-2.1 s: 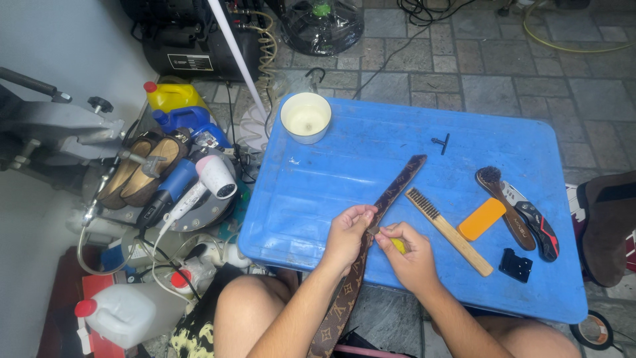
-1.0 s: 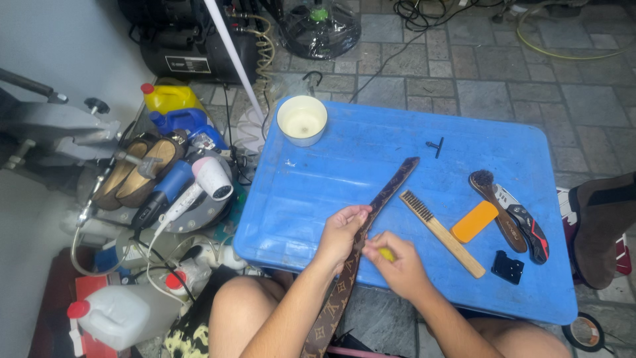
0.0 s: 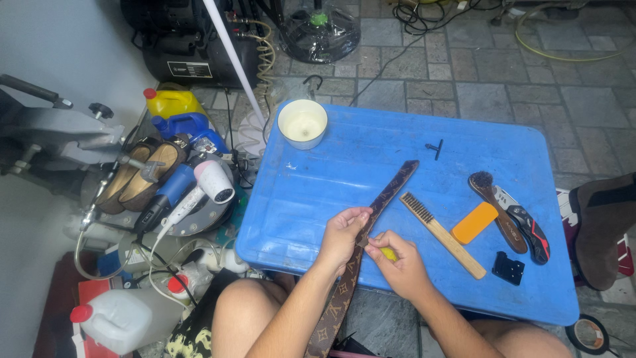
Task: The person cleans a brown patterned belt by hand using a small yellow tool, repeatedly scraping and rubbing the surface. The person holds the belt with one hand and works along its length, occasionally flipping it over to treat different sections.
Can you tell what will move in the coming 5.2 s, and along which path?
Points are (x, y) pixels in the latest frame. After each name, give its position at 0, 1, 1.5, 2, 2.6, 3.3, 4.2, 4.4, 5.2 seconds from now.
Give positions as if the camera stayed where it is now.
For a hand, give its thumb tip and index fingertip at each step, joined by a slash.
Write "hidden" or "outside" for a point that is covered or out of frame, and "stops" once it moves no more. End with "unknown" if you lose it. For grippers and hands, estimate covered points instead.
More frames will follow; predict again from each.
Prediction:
brown patterned belt: (360, 246) (359, 244) (361, 242) (360, 240) (405, 246) (421, 266) (417, 261) (390, 236) (380, 226)
small yellow tool: (388, 254) (386, 251) (388, 241) (382, 265) (429, 255) (446, 254) (448, 239) (420, 250) (402, 234)
left hand: (367, 213)/(372, 211) (365, 212)/(371, 209) (365, 211)/(372, 209) (366, 210)/(371, 207) (401, 276)/(402, 242) (413, 277)/(413, 269) (407, 276)/(407, 249) (385, 236)/(389, 221) (380, 208)/(380, 214)
right hand: (368, 248)/(373, 248) (368, 249)/(373, 249) (372, 238)/(375, 236) (362, 269)/(372, 271) (415, 243)/(404, 228) (436, 245)/(424, 236) (434, 231)/(436, 223) (397, 249)/(399, 238) (406, 232)/(399, 242)

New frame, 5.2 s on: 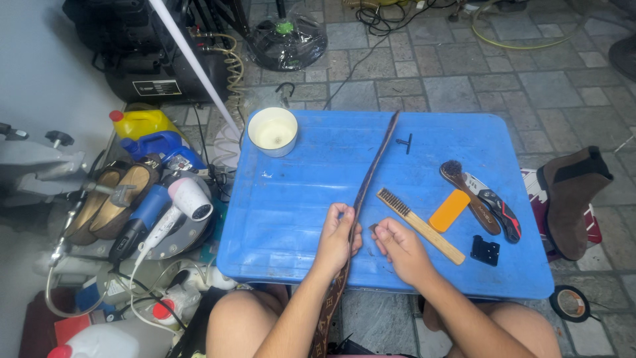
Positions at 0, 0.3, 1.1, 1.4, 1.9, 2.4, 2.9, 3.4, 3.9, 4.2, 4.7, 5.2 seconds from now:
small yellow tool: (376, 232) (365, 225) (363, 226) (363, 227) (360, 232) (360, 228) (368, 223) (367, 222) (361, 228) stops
right hand: (379, 229)/(374, 240) (366, 222)/(364, 227) (366, 223)/(364, 230) (364, 225)/(362, 235) (362, 231)/(361, 239) (362, 226)/(361, 235) (373, 219)/(368, 228) (369, 216)/(365, 228) (362, 224)/(362, 233) (363, 222)/(362, 231) (363, 225)/(361, 234) (362, 228)/(360, 238)

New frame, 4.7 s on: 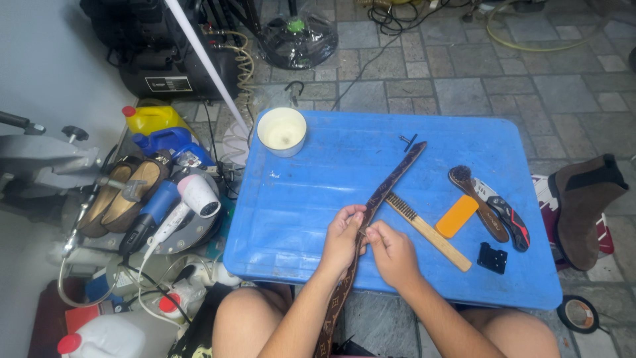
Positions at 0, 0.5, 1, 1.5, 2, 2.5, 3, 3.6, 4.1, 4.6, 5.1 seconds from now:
small yellow tool: (369, 232) (367, 232) (366, 232) (369, 228) (368, 232) (366, 240) (369, 233) (368, 233) (366, 235) (365, 241) (380, 239)

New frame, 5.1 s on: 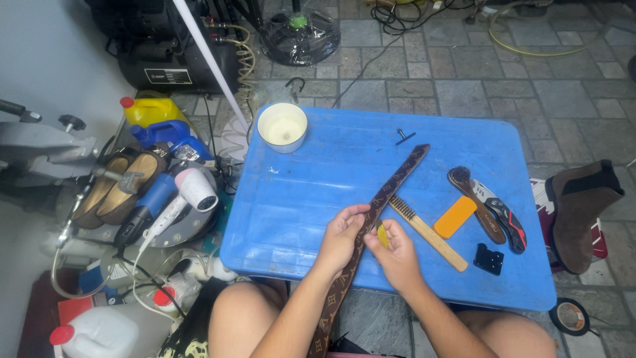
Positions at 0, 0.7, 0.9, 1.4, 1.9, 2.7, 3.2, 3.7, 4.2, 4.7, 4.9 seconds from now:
small yellow tool: (383, 236) (408, 228) (398, 228) (381, 223) (377, 226) (375, 228) (374, 227) (372, 225) (369, 227) (372, 225) (368, 231)
left hand: (362, 217)/(370, 209) (365, 245)/(370, 225) (367, 222)/(375, 212) (366, 215)/(373, 209) (368, 216)/(374, 210) (368, 217)/(374, 210) (365, 214)/(373, 208) stops
right hand: (369, 238)/(373, 236) (381, 225)/(389, 218) (378, 228)/(383, 217) (383, 226)/(379, 232) (380, 225)/(379, 234) (375, 228)/(373, 237) (375, 224)/(373, 232) (374, 224)/(372, 232) (371, 226)/(368, 235) (375, 225)/(372, 232) (371, 230)/(369, 236)

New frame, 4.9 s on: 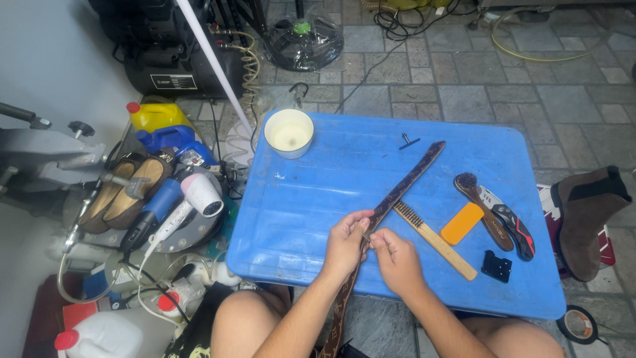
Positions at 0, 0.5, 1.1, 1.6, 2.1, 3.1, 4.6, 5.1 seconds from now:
small yellow tool: (372, 238) (370, 239) (376, 231) (371, 236) (394, 236) (390, 232) (373, 237) (374, 236)
left hand: (367, 219)/(375, 214) (366, 219)/(374, 213) (366, 218)/(373, 212) (367, 218)/(372, 212) (369, 236)/(370, 225) (371, 220)/(373, 223) (368, 217)/(373, 219) (366, 217)/(371, 219)
right hand: (374, 237)/(373, 243) (372, 238)/(371, 245) (377, 231)/(375, 240) (373, 236)/(370, 239) (381, 235)/(383, 234) (391, 229)/(382, 231) (374, 236)/(373, 244) (375, 235)/(376, 246)

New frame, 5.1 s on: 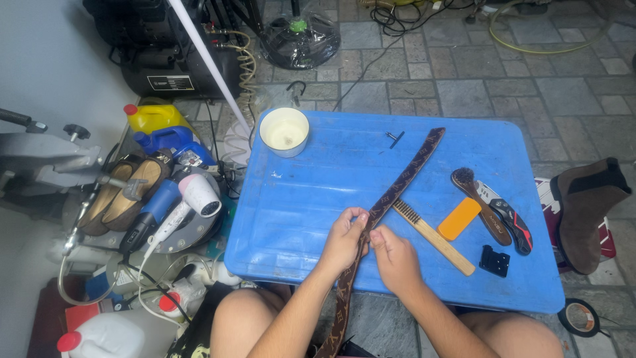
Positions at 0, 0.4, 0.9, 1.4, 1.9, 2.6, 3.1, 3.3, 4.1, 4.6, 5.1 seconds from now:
left hand: (364, 215)/(369, 217) (366, 217)/(370, 218) (365, 215)/(369, 217) (364, 214)/(368, 215) (362, 211)/(366, 212) (362, 213)/(374, 207) stops
right hand: (373, 233)/(374, 244) (381, 226)/(377, 238) (382, 223)/(379, 238) (371, 233)/(371, 243) (366, 244)/(367, 256) (376, 225)/(371, 233) (376, 226)/(374, 237) (372, 230)/(372, 241) (365, 239)/(365, 248) (367, 237)/(368, 249) (371, 234)/(368, 244)

